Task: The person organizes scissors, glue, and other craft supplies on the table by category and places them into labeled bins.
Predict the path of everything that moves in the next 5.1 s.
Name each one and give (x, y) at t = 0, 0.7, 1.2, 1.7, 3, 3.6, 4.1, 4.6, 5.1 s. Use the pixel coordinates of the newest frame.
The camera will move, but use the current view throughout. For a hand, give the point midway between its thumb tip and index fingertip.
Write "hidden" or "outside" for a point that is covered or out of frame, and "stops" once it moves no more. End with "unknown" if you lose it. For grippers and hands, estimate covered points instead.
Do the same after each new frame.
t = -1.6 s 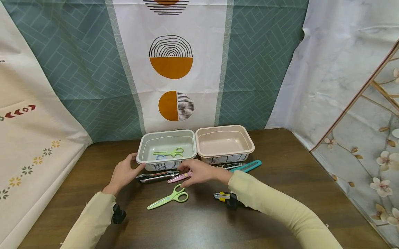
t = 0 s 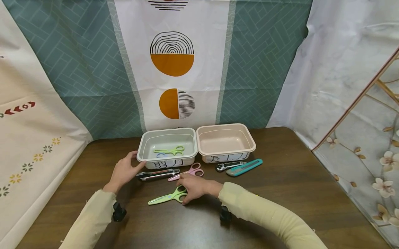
light green scissors: (171, 196) (172, 197) (172, 191) (174, 178) (176, 150) (176, 150) (175, 150) (175, 152) (179, 155)
right hand: (178, 197) (180, 196) (179, 191) (181, 177) (184, 149) (183, 147) stops

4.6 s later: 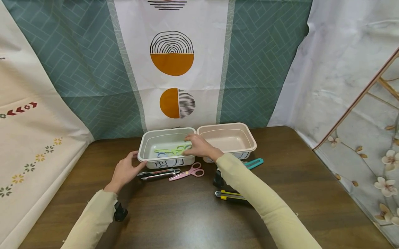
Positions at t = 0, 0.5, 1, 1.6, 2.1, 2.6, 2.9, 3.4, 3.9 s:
right hand: (181, 147) (181, 147) (181, 147) (181, 154) (180, 163) (185, 171) (188, 174) (189, 173) (191, 172)

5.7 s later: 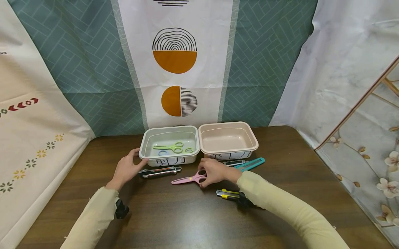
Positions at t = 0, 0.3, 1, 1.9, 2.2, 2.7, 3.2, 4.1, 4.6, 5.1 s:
pink scissors: (191, 179) (191, 179) (188, 180) (189, 159) (189, 152) (185, 146) (182, 146) (182, 145) (177, 146) (178, 145)
right hand: (199, 179) (198, 179) (196, 179) (197, 158) (196, 152) (193, 145) (189, 145) (186, 144) (184, 144) (191, 143)

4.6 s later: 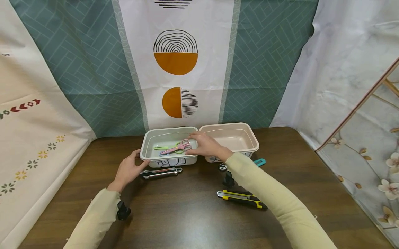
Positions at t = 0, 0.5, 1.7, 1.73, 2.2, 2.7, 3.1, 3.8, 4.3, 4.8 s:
yellow and black utility knife: (241, 199) (241, 199) (241, 199) (241, 199) (241, 199) (241, 199) (241, 199) (242, 197) (243, 196) (242, 189)
right hand: (184, 147) (191, 146) (210, 157) (211, 158) (222, 164) (232, 175) (240, 189) (245, 201) (246, 198) (245, 191)

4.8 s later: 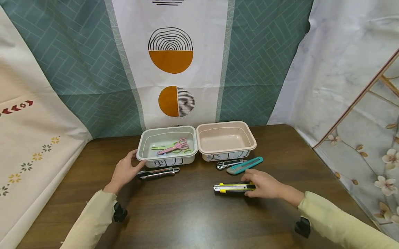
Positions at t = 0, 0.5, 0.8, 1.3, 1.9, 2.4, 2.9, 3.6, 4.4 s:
yellow and black utility knife: (239, 187) (239, 177) (237, 171) (235, 162) (234, 148) (232, 141) (230, 141) (229, 143) (228, 144)
right hand: (242, 190) (242, 179) (240, 173) (238, 164) (237, 149) (235, 141) (232, 140) (231, 141) (230, 143)

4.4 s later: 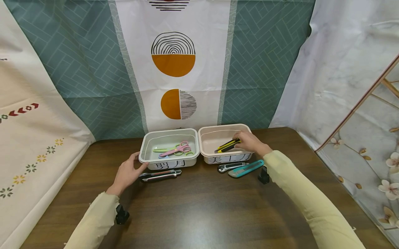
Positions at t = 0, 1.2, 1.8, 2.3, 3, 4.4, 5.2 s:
right hand: (231, 144) (236, 140) (249, 142) (259, 146) (258, 157) (253, 173) (255, 173)

